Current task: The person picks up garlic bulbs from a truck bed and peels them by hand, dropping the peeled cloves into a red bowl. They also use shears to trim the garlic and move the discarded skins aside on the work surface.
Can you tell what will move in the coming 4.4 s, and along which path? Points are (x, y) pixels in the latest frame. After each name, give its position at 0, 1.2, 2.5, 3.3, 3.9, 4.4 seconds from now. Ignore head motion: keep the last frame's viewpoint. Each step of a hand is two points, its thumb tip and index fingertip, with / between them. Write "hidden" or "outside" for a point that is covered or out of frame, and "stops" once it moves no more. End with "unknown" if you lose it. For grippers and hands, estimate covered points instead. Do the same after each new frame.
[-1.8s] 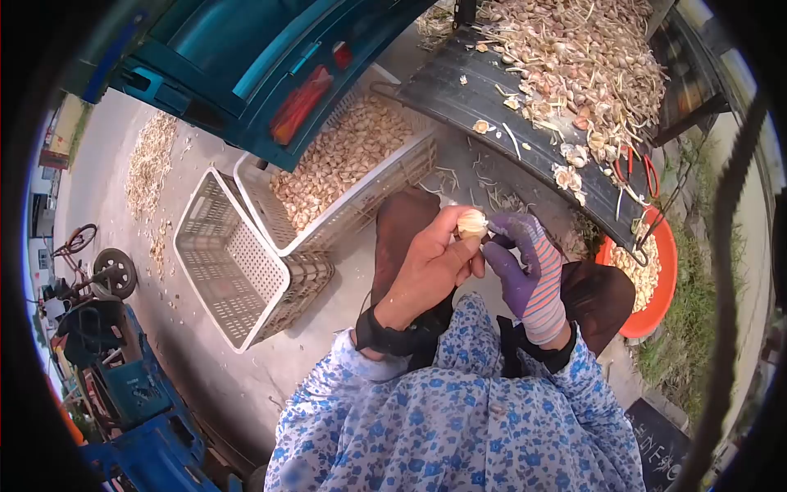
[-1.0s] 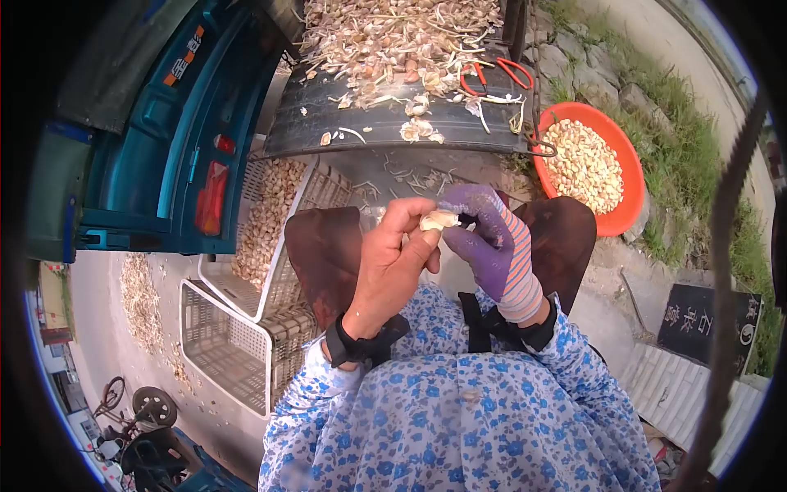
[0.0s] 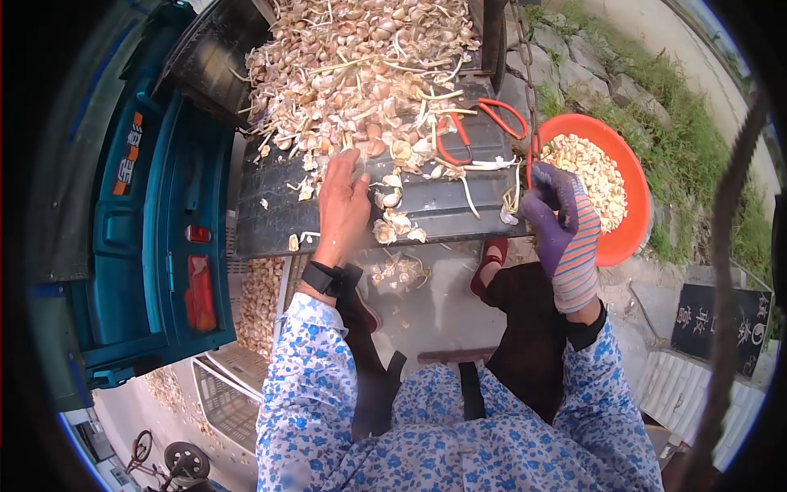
small garlic bulb: hidden (354, 310) (352, 241) (343, 289) (375, 346) (381, 351)
left hand: (363, 175)/(361, 155) (355, 326)/(346, 281) (336, 249)/(339, 236) (233, 295)/(217, 281) (366, 354)/(371, 357) (395, 361)/(389, 349)
right hand: (533, 203)/(537, 172) (442, 173)/(430, 159) (363, 248)/(360, 228) (346, 301)/(343, 280) (386, 356)/(375, 328) (395, 348)/(391, 332)

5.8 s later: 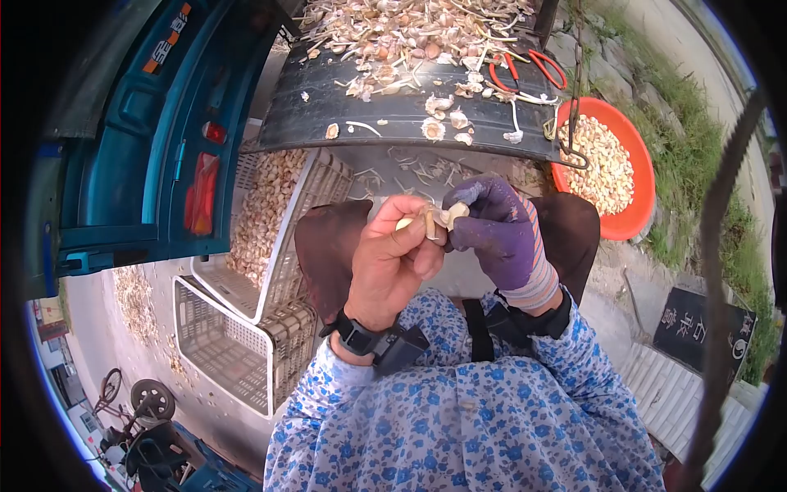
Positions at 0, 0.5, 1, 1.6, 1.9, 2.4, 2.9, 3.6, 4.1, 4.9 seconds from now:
small garlic bulb: (445, 216) (412, 217) (417, 227) hidden hidden hidden hidden hidden hidden hidden
white garlic clove: hidden hidden hidden hidden hidden hidden hidden (431, 81) (454, 139) (315, 129)
left hand: (414, 218)/(423, 206) (396, 198)/(401, 192) (416, 202)/(427, 211) (248, 181)/(254, 181) (292, 145)/(278, 138) (398, 73)/(364, 65) (443, 77)/(425, 48) (430, 91)/(432, 92) (449, 122)/(450, 126) (305, 126)/(306, 123)
right hand: (459, 225)/(454, 198) (425, 234)/(424, 209) (432, 238)/(429, 208) (598, 165)/(599, 158) (487, 232)/(483, 216) (532, 261)/(530, 246) (555, 189)/(555, 176) (455, 111)/(454, 96) (462, 153)/(463, 137) (424, 94)/(423, 86)

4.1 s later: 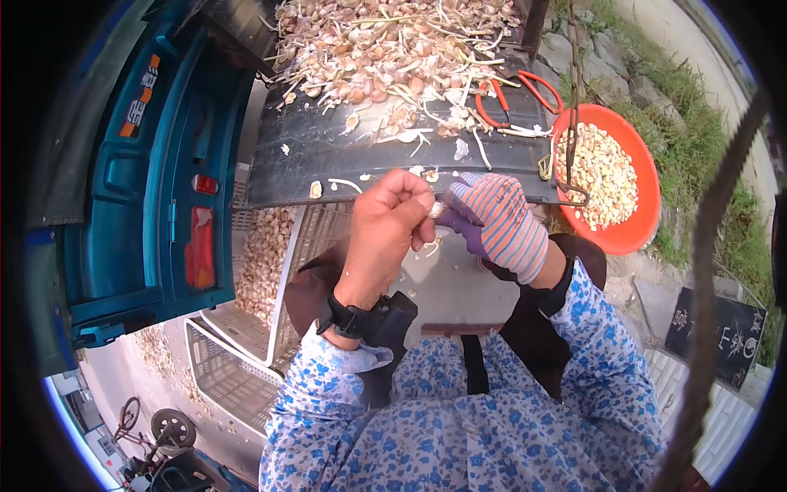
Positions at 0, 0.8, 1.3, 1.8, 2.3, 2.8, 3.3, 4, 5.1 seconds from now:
white garlic clove: (437, 209) (293, 203) (361, 164) (342, 238) (283, 255) hidden hidden hidden hidden
garlic piece with papery skin: hidden hidden hidden hidden hidden hidden hidden (393, 92) (616, 448)
left hand: (428, 193)/(430, 196) (282, 201)/(283, 197) (358, 165)/(365, 153) (333, 238)/(341, 228) (275, 255)/(280, 247) (343, 153)/(345, 147) (345, 144)/(343, 143) (239, 228)/(228, 217) (597, 456)/(622, 413)
right hand: (447, 222)/(448, 201) (407, 141)/(404, 131) (417, 145)/(415, 134) (415, 134)/(413, 118) (318, 144)/(306, 109) (555, 136)/(555, 108) (443, 85)/(444, 73) (394, 101)/(396, 82) (614, 448)/(647, 428)

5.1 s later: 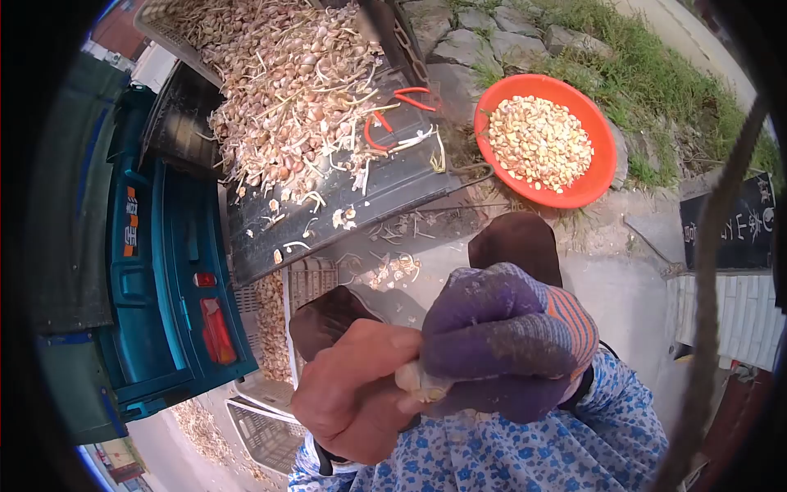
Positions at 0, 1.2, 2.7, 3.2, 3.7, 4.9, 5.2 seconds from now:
garlic piece with papery skin: (421, 381) (554, 196) hidden hidden hidden hidden hidden
small garlic clove: hidden hidden hidden hidden (306, 193) (302, 224) (276, 249)
left hand: (416, 394)/(398, 340) (546, 198)/(536, 169) (337, 156)/(342, 145) (317, 218)/(318, 207) (295, 190)/(307, 201) (285, 226)/(311, 231) (282, 244)/(301, 243)
right hand: (444, 387)/(427, 353) (542, 200)/(542, 173) (462, 117)/(460, 106) (338, 167)/(337, 153) (313, 189)/(311, 181) (307, 217)/(303, 209) (280, 316)/(263, 303)

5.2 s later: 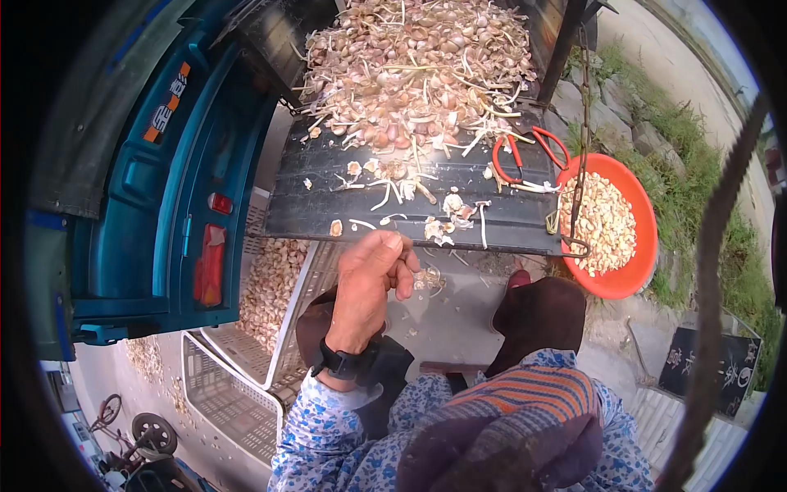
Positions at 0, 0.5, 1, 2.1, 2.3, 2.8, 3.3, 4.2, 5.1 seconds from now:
small garlic clove: (375, 238) (302, 246) (257, 252) hidden hidden hidden hidden hidden hidden
garlic bulb with root base: hidden hidden hidden (398, 259) (401, 277) (373, 315) (414, 298) (442, 358) (417, 371)
left hand: (391, 238)/(410, 246) (365, 239)/(389, 243) (245, 249)/(252, 247) (410, 280)/(402, 264) (412, 297)/(405, 283) (360, 329)/(368, 299) (408, 306)/(412, 286) (409, 355)/(424, 346) (416, 343)/(433, 355)
right hand: (511, 400)/(479, 374) (577, 212)/(576, 177) (379, 170)/(381, 148) (411, 254)/(411, 239) (415, 269)/(413, 258) (425, 278)/(419, 272) (436, 284)/(430, 277) (451, 370)/(452, 342) (464, 360)/(458, 333)

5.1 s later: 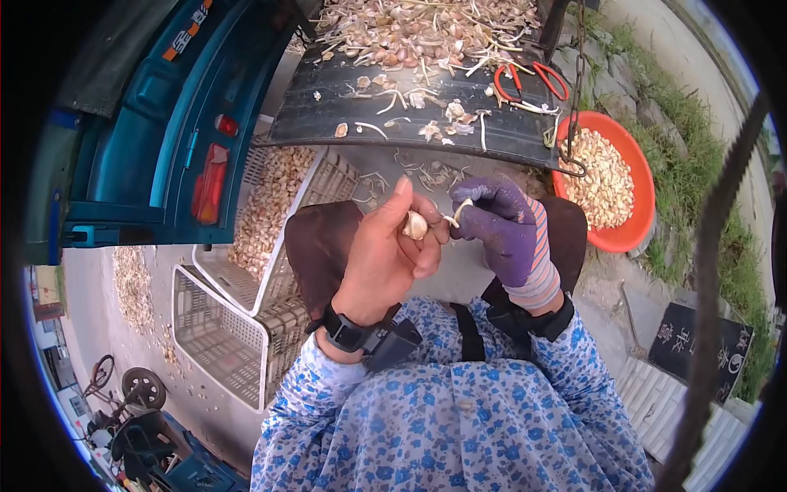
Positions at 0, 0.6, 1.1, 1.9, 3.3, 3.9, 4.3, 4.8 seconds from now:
garlic bulb with root base: (416, 225) (431, 245) (424, 210) hidden hidden hidden hidden hidden
bunch of garlic cloves and stems: hidden hidden hidden (416, 28) (437, 74) (424, 62) stops
unpeeled garlic clove: hidden hidden hidden hidden hidden hidden (438, 95) (364, 104)
left hand: (416, 191)/(433, 208) (427, 208)/(447, 233) (390, 177)/(434, 189) (384, 9)/(347, 2) (415, 58)/(411, 38) (416, 102)/(412, 92) (435, 107)/(440, 86) (370, 106)/(367, 94)
right hand: (465, 219)/(459, 192) (480, 202)/(474, 192) (425, 225)/(424, 198) (564, 121)/(561, 111) (483, 88)/(480, 68) (460, 98)/(458, 79) (448, 96)/(445, 86) (489, 100)/(487, 92)

